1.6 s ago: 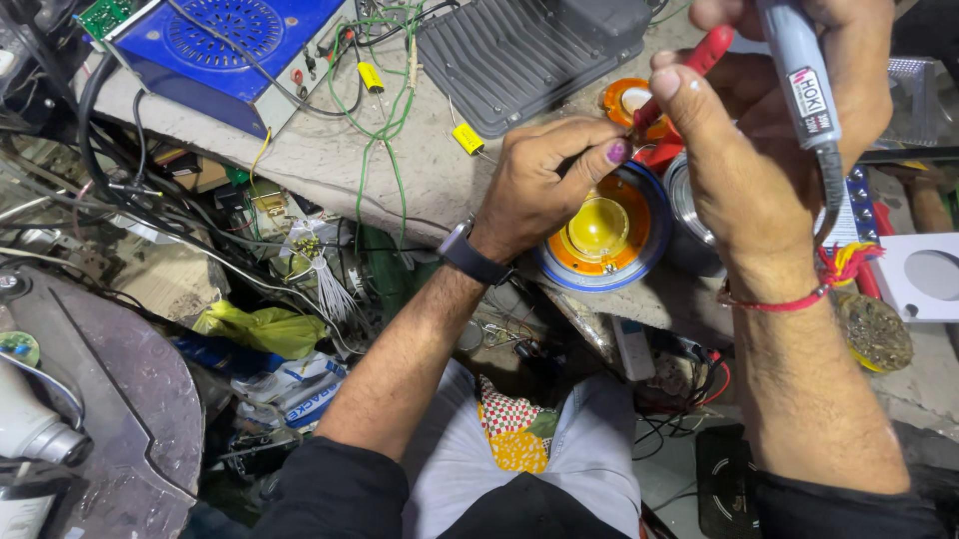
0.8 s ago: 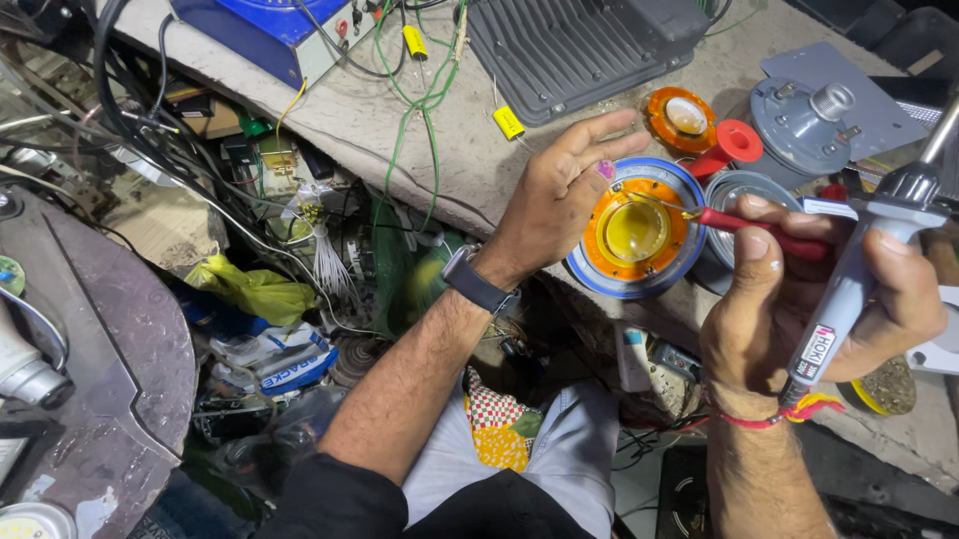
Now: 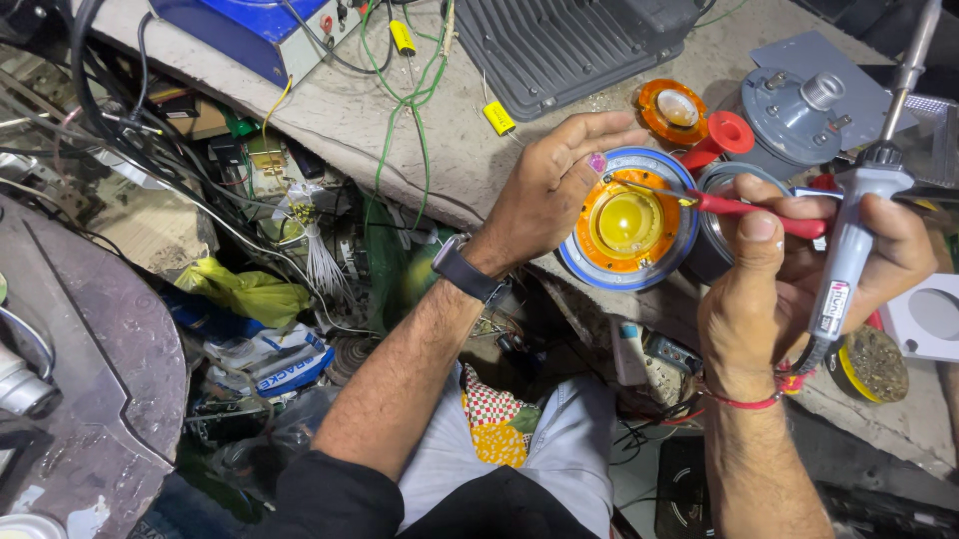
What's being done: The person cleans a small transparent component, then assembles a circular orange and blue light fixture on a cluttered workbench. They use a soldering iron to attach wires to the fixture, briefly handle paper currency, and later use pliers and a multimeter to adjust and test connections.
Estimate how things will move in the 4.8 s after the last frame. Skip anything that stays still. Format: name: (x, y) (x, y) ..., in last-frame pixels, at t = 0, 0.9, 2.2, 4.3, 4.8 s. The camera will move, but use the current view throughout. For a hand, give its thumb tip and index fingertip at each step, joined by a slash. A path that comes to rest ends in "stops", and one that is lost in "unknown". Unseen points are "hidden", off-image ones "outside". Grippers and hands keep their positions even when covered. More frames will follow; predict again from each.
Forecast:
grey soldering iron: (869, 202) (875, 214) (847, 137) hidden (837, 160)
red-handled screwdriver: (719, 205) (721, 211) (730, 178) (675, 106) (687, 101)
left hand: (597, 161)/(626, 118) (602, 163)/(619, 97) (640, 141)/(671, 129) (635, 148)/(647, 143) (638, 142)/(653, 137)
right hand: (754, 219)/(856, 219) (754, 231)/(856, 229) (752, 187)/(845, 156) unknown

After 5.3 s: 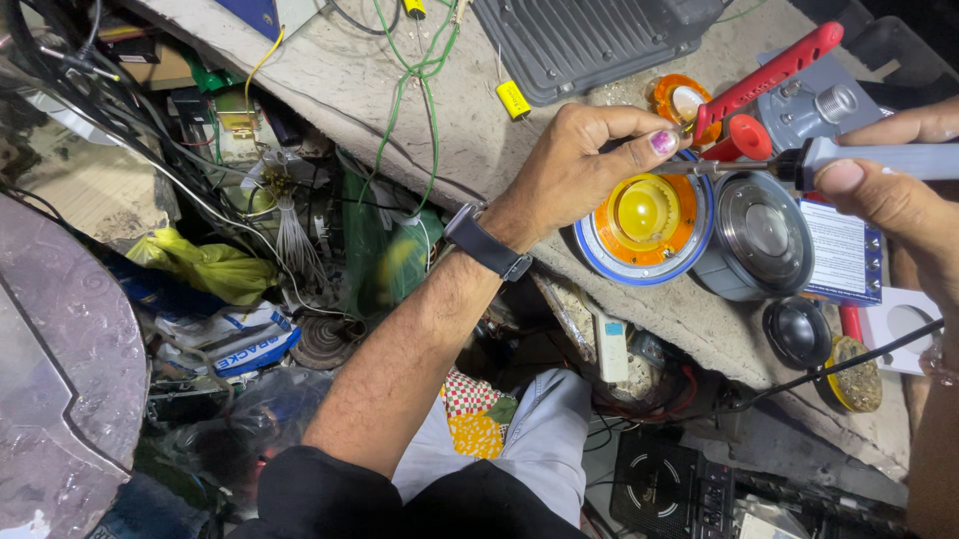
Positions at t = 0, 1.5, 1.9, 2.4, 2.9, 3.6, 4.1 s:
grey soldering iron: (832, 165) (822, 174) (817, 179) (816, 194) stops
red-handled screwdriver: (725, 103) (727, 102) (728, 103) (726, 97) (720, 97) (713, 99) (683, 74)
left hand: (670, 143)/(680, 137) (671, 145)/(682, 135) (672, 144)/(684, 136) (672, 142)/(683, 132) (670, 140)/(686, 131) (664, 146)/(670, 133) (644, 137)/(648, 118)
right hand: (827, 174)/(827, 172) (802, 194)/(797, 176) (802, 206)/(783, 195) (786, 216)/(791, 197) (785, 212)/(795, 200) (780, 228)/(797, 209) (784, 212)/(811, 188)

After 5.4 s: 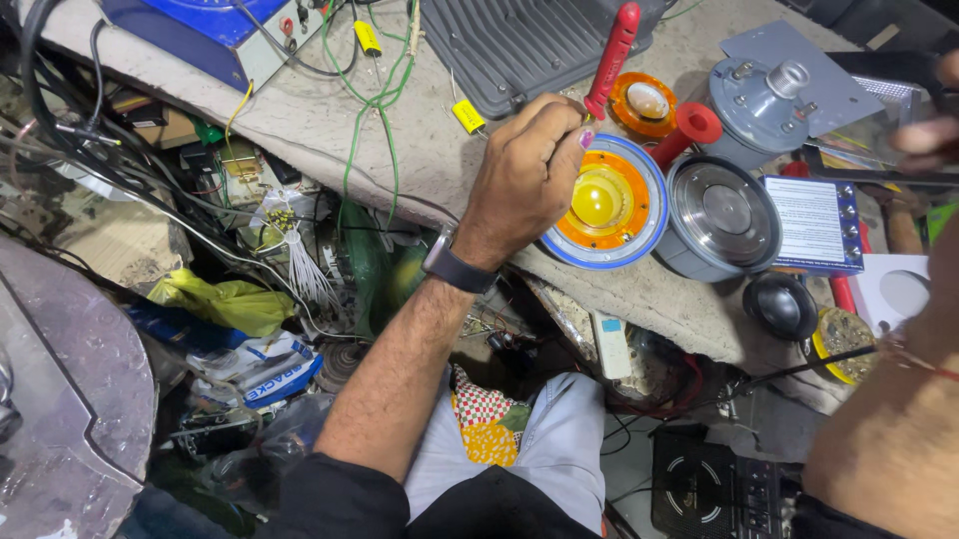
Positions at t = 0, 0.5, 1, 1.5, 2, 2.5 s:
grey soldering iron: hidden (725, 27) (835, 69) (833, 97) (848, 126) (833, 138)
red-handled screwdriver: (602, 85) (621, 99) (694, 145) (694, 160) (696, 173) (693, 177)
left hand: (582, 132)/(579, 127) (587, 145)/(599, 126) (559, 159)/(591, 95) (568, 159)/(588, 103) stops
right hand: (807, 150)/(868, 97) (656, 86)/outside (741, 143)/(818, 78) (750, 176)/(823, 119) (753, 197)/(828, 146) (746, 206)/(819, 159)

